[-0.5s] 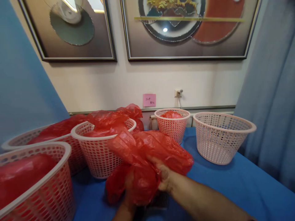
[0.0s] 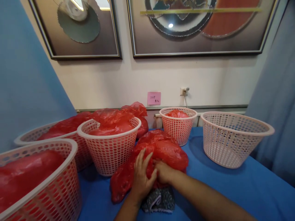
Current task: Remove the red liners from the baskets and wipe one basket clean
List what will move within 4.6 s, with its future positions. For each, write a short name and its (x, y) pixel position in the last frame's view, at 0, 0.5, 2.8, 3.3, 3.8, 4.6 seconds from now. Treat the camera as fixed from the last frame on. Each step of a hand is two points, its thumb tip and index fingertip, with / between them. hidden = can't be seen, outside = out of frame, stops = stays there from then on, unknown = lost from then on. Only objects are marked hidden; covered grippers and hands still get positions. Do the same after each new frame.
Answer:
pink perforated plastic basket: (111, 149) (111, 149) (111, 149) (111, 149) (111, 149) (121, 134)
red plastic liner: (159, 153) (159, 153) hidden (221, 105) (216, 109) (207, 119)
crumpled bundle of red liners: (134, 172) (137, 169) (150, 162) (149, 157) (149, 163) (154, 165)
left hand: (153, 168)/(151, 154) (154, 165)/(155, 168) (151, 166)/(153, 167) (152, 160)/(152, 164) (154, 163)/(153, 165) (155, 169)/(154, 169)
right hand: (151, 178)/(144, 170) (159, 190)/(156, 183) unknown

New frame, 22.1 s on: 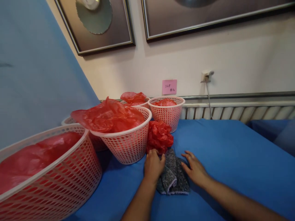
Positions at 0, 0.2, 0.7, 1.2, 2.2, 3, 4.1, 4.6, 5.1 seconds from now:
pink perforated plastic basket: (124, 140) (124, 140) (124, 140) (124, 140) (124, 140) (124, 140) (124, 140) (124, 140) (122, 148)
gray speckled cloth: (173, 175) (175, 174) (200, 193) (198, 173) (198, 173) (198, 173) (187, 184) (187, 186) (188, 188)
left hand: (162, 156)/(159, 154) (166, 164)/(163, 159) (202, 162)/(196, 155) (188, 114)/(192, 125) (164, 109)/(179, 123) (169, 110)/(181, 124) (186, 156)/(182, 164) unknown
right hand: (183, 162)/(181, 155) (189, 169)/(186, 163) (216, 141)/(213, 147) outside/(244, 128) (240, 112)/(220, 126) (234, 113)/(217, 127) (174, 116)/(173, 105) (159, 137)/(156, 125) (142, 133)/(141, 129)

